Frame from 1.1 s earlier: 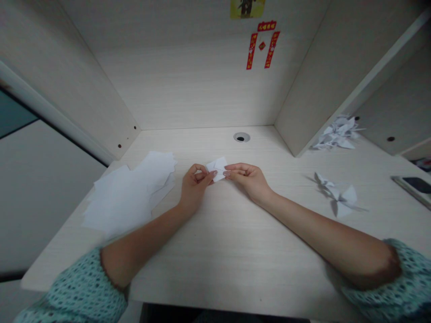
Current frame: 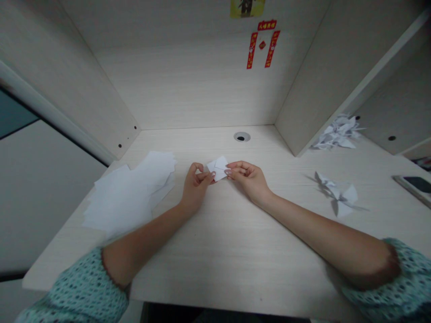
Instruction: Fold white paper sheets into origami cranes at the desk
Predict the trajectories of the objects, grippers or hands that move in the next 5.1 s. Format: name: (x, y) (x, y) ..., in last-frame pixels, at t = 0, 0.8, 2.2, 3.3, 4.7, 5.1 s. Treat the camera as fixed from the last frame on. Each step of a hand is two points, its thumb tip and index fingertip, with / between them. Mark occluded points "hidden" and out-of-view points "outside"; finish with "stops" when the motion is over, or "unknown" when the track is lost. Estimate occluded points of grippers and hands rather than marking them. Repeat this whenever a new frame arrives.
white folded origami paper: (218, 168) (218, 166) (217, 177) (217, 165) stops
left hand: (217, 173)/(203, 173) (215, 172)/(202, 172) (216, 172)/(216, 175) (216, 175)/(218, 169) (216, 173)/(214, 169) (215, 173)/(213, 170)
right hand: (227, 172)/(228, 169) (226, 174)/(229, 170) (223, 180)/(225, 171) (225, 176)/(224, 169) stops

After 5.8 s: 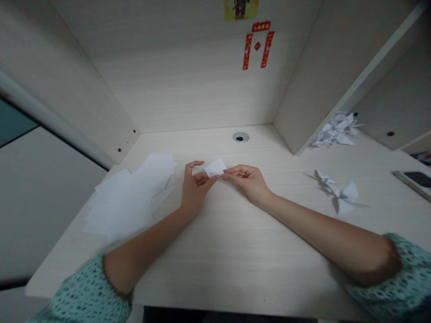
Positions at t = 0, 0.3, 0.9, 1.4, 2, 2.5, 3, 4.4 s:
white folded origami paper: (215, 168) (216, 168) (221, 169) (217, 168) (215, 169) (222, 182) (222, 172) (222, 169)
left hand: (219, 177)/(203, 165) (217, 176)/(207, 167) (220, 177)/(213, 166) (215, 174)/(208, 166) (213, 173)/(208, 166) (221, 180)/(216, 167) (226, 179)/(221, 163) (219, 175)/(219, 174)
right hand: (225, 177)/(226, 174) (224, 177)/(225, 173) (223, 180)/(225, 162) (223, 179)/(222, 169) (227, 173)/(222, 166) (224, 177)/(222, 171) (230, 170)/(224, 165) (225, 175)/(226, 174)

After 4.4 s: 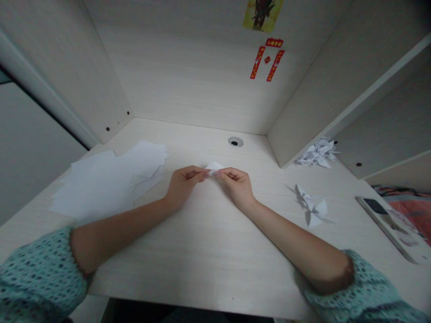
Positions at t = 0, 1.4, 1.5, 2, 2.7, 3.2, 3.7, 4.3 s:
left hand: (209, 174)/(209, 172) (209, 172)/(207, 172) (209, 173)/(207, 171) (208, 172)/(207, 164) stops

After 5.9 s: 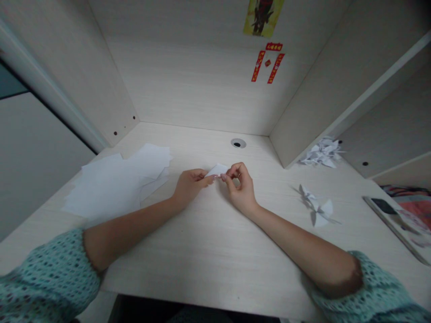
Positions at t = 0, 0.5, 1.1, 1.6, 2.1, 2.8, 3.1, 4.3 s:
white folded origami paper: (218, 170) (219, 170) (222, 172) (223, 173) (221, 179) (216, 177) (214, 178) (215, 172)
left hand: (217, 177)/(213, 183) (218, 179)/(214, 184) (219, 181)/(216, 188) (220, 182)/(216, 191) (214, 175)/(211, 188) (212, 173)/(211, 186) (214, 175)/(212, 187) (209, 171)/(213, 185)
right hand: (223, 175)/(229, 176) (225, 174)/(229, 172) (218, 176)/(218, 181) (223, 174)/(220, 179) (217, 177)/(217, 186) (218, 176)/(221, 187) (217, 177)/(220, 188) (225, 172)/(224, 163)

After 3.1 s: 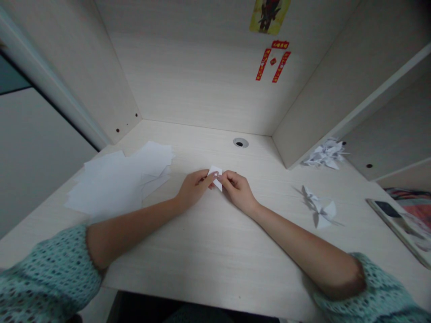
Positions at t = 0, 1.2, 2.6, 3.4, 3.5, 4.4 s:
white folded origami paper: (216, 177) (217, 171) (216, 171) (227, 184) (228, 186) (221, 187)
left hand: (216, 174)/(214, 186) (211, 170)/(215, 184) (219, 177)/(214, 163) (233, 193)/(233, 175) (233, 195)/(233, 176) (221, 197)/(225, 182)
right hand: (219, 176)/(222, 187) (227, 171)/(227, 162) (218, 181)/(220, 183) (234, 190)/(232, 180) (235, 189)/(230, 179) (238, 190)/(231, 178)

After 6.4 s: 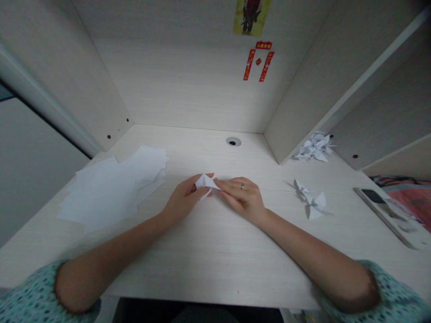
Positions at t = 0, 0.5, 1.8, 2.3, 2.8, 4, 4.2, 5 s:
white folded origami paper: (206, 183) (205, 183) (211, 188) (218, 188) (212, 189) (217, 189) stops
left hand: (210, 187)/(213, 176) (211, 189)/(212, 176) (211, 188)/(214, 175) (206, 189)/(216, 173) (214, 197)/(214, 171) (213, 198)/(218, 185) (213, 199)/(219, 187) (215, 198)/(219, 189)

